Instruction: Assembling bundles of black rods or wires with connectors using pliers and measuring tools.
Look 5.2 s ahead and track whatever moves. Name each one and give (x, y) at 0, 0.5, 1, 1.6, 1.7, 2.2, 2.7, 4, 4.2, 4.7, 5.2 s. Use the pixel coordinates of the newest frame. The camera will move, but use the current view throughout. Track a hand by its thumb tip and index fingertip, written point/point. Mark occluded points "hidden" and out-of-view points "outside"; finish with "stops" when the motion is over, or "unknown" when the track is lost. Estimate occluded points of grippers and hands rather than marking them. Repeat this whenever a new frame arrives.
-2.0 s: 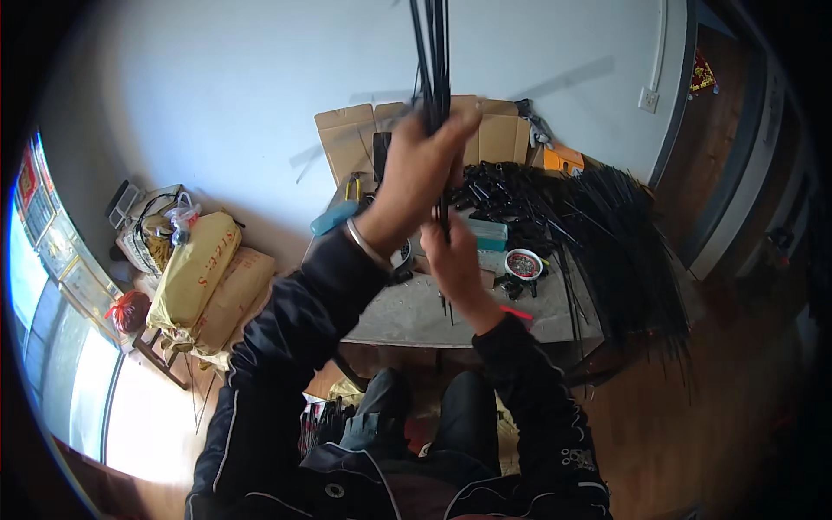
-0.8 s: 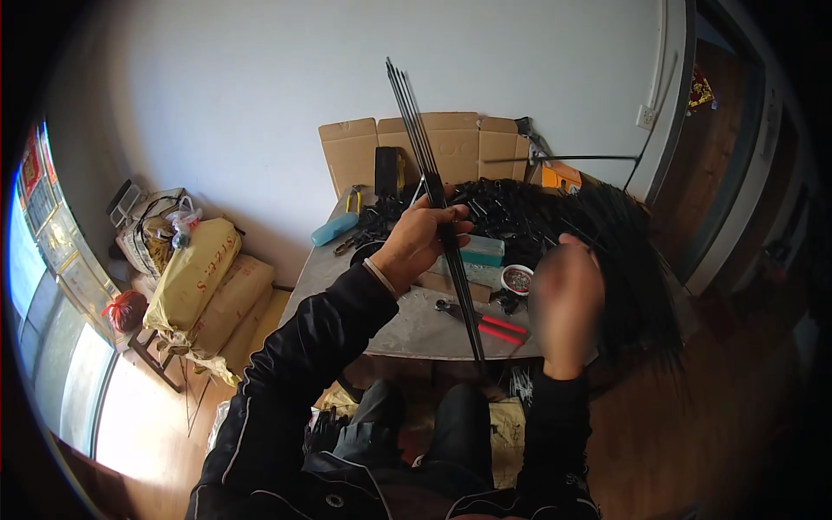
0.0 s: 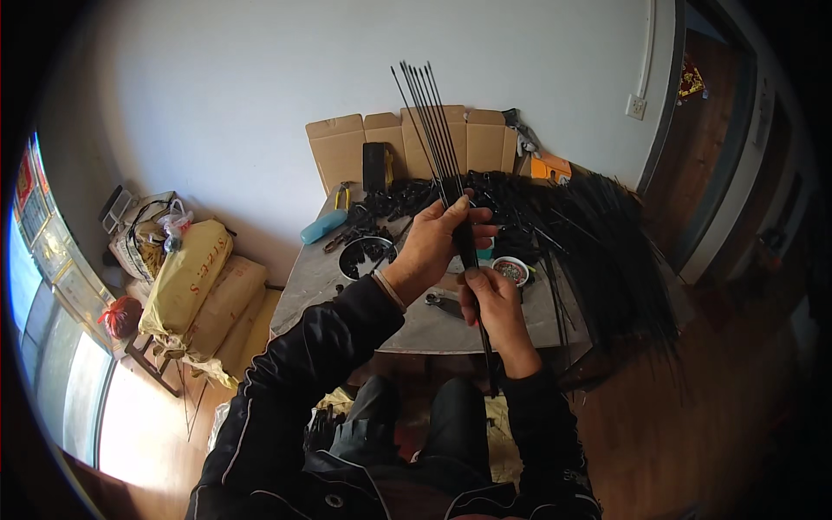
bundle of thin black rods: (463, 234) (521, 239) (471, 254) (432, 251) (434, 254) (404, 274) (429, 307) (416, 284) (422, 282) (421, 294) (423, 286)
red-handled cutting pliers: (451, 307) (451, 307) (451, 307) (474, 313) (489, 313) (510, 301) (510, 301) (510, 301) (510, 301) hidden hidden
thin metal wire: hidden hidden hidden hidden hidden hidden hidden (461, 241) (471, 209) (462, 236) (448, 279)
left hand: (463, 199)/(473, 196) (437, 198)/(463, 206) (470, 194)/(486, 214) (438, 216)/(450, 211) (442, 221)/(458, 217) (410, 296)/(433, 293) (434, 355)/(446, 352) (429, 295)/(437, 290) (433, 291)/(444, 286) stops
right hand: (470, 269)/(462, 288) (524, 233)/(511, 246) (467, 274)/(460, 289) (479, 328)/(484, 312) (498, 330)/(506, 312) (430, 270)/(429, 260) (434, 250)/(417, 242) (466, 240)/(469, 237) (477, 205)/(477, 207) (431, 272)/(434, 265) (460, 275)/(458, 267)

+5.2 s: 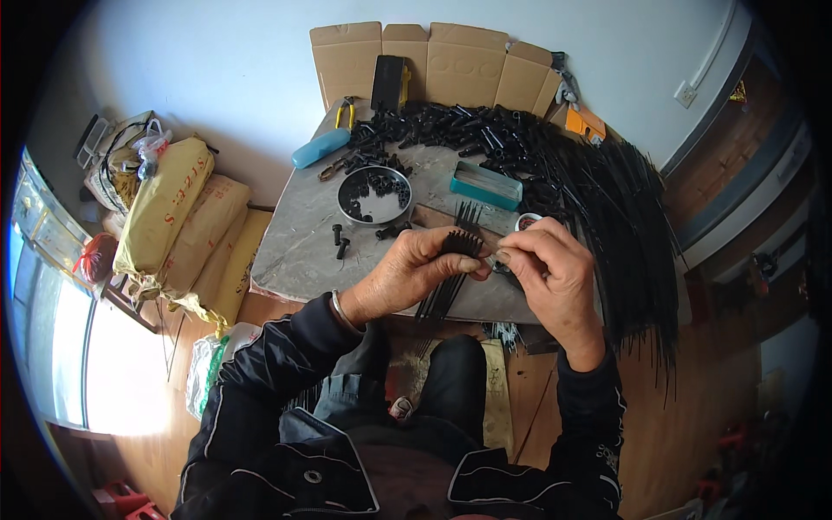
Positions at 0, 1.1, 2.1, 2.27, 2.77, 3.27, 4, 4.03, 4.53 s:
bundle of thin black rods: (458, 253) (464, 256) (463, 265) (461, 262) (454, 265) (446, 291) (470, 288) (470, 288) (480, 287)
thin metal wire: (494, 252) (495, 252) hidden hidden hidden hidden (571, 239) (571, 238) (578, 245)
left hand: (473, 266)/(485, 255) (479, 275)/(488, 264) (478, 293)/(493, 257) (475, 292)/(488, 254) (471, 287)/(471, 266) (478, 300)/(478, 276) (469, 328)/(477, 276) (469, 328)/(478, 277) (470, 331)/(489, 280)
right hand: (509, 250)/(510, 241) (498, 253)/(506, 246) (483, 262)/(511, 253) (474, 260)/(500, 248) (475, 241)/(479, 223) (462, 228)/(471, 222) (476, 228)/(487, 244) (472, 228)/(484, 243) (474, 225)/(483, 219)

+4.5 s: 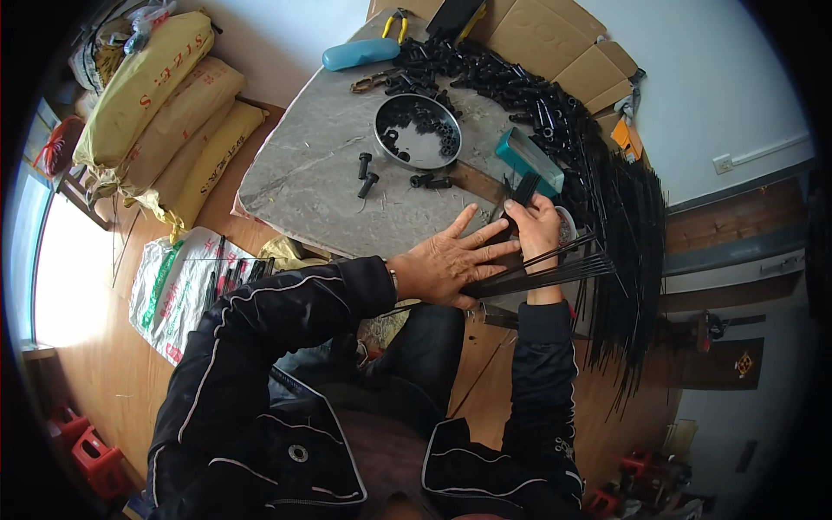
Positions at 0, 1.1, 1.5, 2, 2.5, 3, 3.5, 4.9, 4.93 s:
bundle of thin black rods: (497, 266) (500, 262) (479, 252) (479, 250) (479, 234) stops
thin metal wire: (611, 266) (601, 244) (592, 266) (580, 293) (567, 319) (567, 362) hidden (567, 372) (567, 372)
thin metal wire: hidden hidden hidden hidden (522, 159) (517, 184) (518, 202) (504, 190) (504, 190)
left hand: (478, 311)/(511, 264) (477, 310)/(512, 263) (468, 315)/(494, 265) (461, 322)/(490, 262) (452, 324)/(484, 260) (442, 331)/(481, 263) (421, 331)/(483, 261) (447, 332)/(479, 263) (447, 332)/(479, 263)
right hand: (508, 198)/(514, 194) (516, 198)/(544, 187) (526, 196)/(528, 190) (506, 188)/(505, 180) (532, 159)/(534, 161) (538, 195)/(537, 188) (542, 216)/(541, 211) (526, 201)/(521, 196) (526, 201)/(521, 195)

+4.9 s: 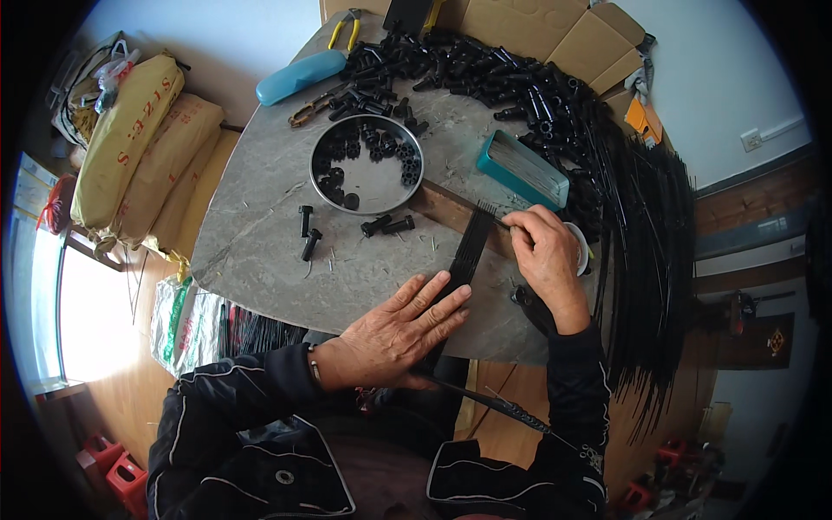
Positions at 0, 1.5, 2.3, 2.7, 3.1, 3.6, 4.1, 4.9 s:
thin metal wire: (562, 439) (564, 424) (563, 415) (568, 409) (570, 409) (562, 413) (555, 417) (554, 416)
thin metal wire: (491, 216) (489, 207) (503, 223) (507, 223) (493, 209) hidden hidden hidden
thin metal wire: hidden hidden hidden hidden hidden (526, 161) (512, 234) (514, 235)
right hand: (520, 227)/(514, 220) (508, 214)/(512, 199) (533, 235)/(531, 231) (534, 230)/(533, 225) (515, 211)/(514, 208) (537, 165)/(542, 167) (546, 249)/(542, 241) (545, 251)/(542, 244)

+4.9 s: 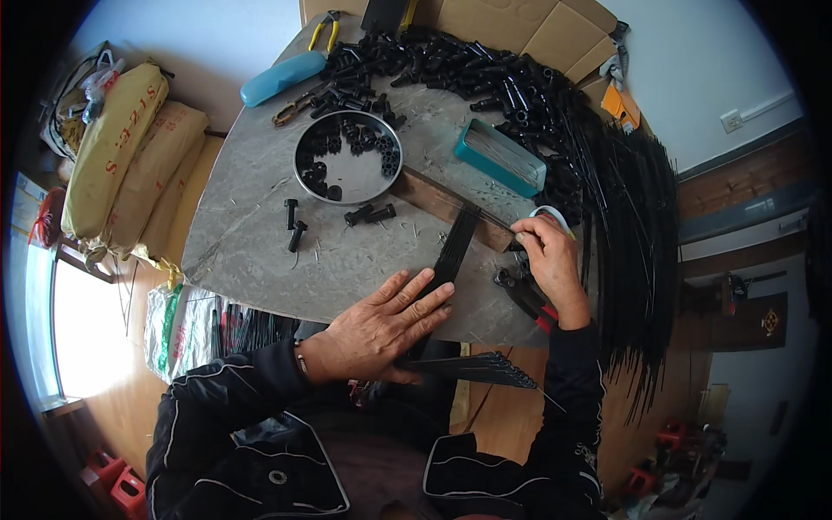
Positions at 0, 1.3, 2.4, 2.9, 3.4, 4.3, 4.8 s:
bundle of thin black rods: (446, 270) (447, 269) (445, 269) (446, 269) (445, 269) (323, 343) (365, 410)
thin metal wire: (494, 220) (495, 220) (492, 218) (488, 215) (476, 207) hidden hidden
left hand: (416, 384)/(446, 309) (416, 384)/(447, 309) (417, 383)/(447, 310) (417, 384)/(446, 308) (417, 381)/(447, 308) (239, 236)/(271, 223) (358, 427)/(358, 418)
right hand: (525, 234)/(522, 227) (530, 237)/(526, 230) (523, 229)/(519, 224) (516, 222)/(511, 215) (502, 218)/(500, 209) (370, 402)/(359, 388) (373, 426)/(368, 404)

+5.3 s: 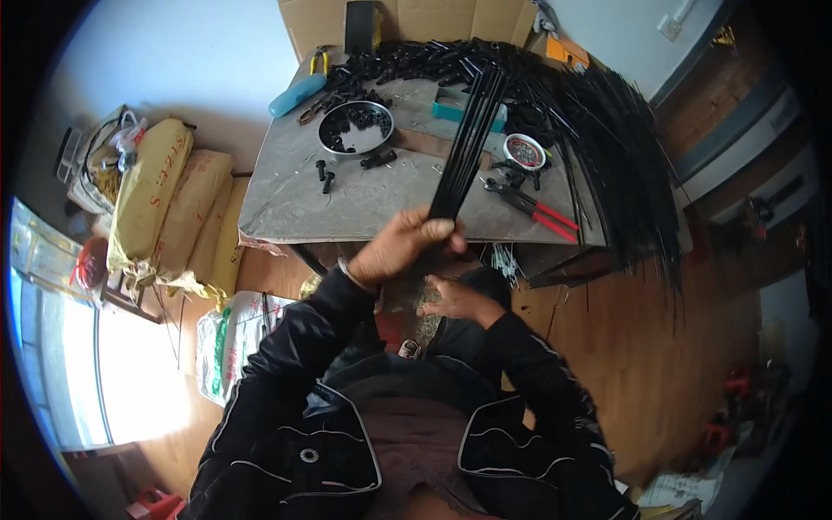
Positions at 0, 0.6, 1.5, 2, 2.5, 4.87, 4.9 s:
bundle of thin black rods: (445, 208) (429, 279) (426, 314) (427, 306) (447, 294) (413, 308) (412, 309)
left hand: (450, 228)/(459, 235) (439, 280)/(449, 280) (435, 293)/(445, 266) (396, 225)/(422, 221) (455, 80)/(450, 78) (399, 240)/(410, 233) (400, 240)/(410, 233)
right hand: (417, 310)/(420, 299) (417, 370)/(410, 363) (437, 312)/(429, 297) (427, 293)/(410, 286) (438, 293)/(423, 283) (408, 296)/(401, 299) (408, 297)/(401, 299)

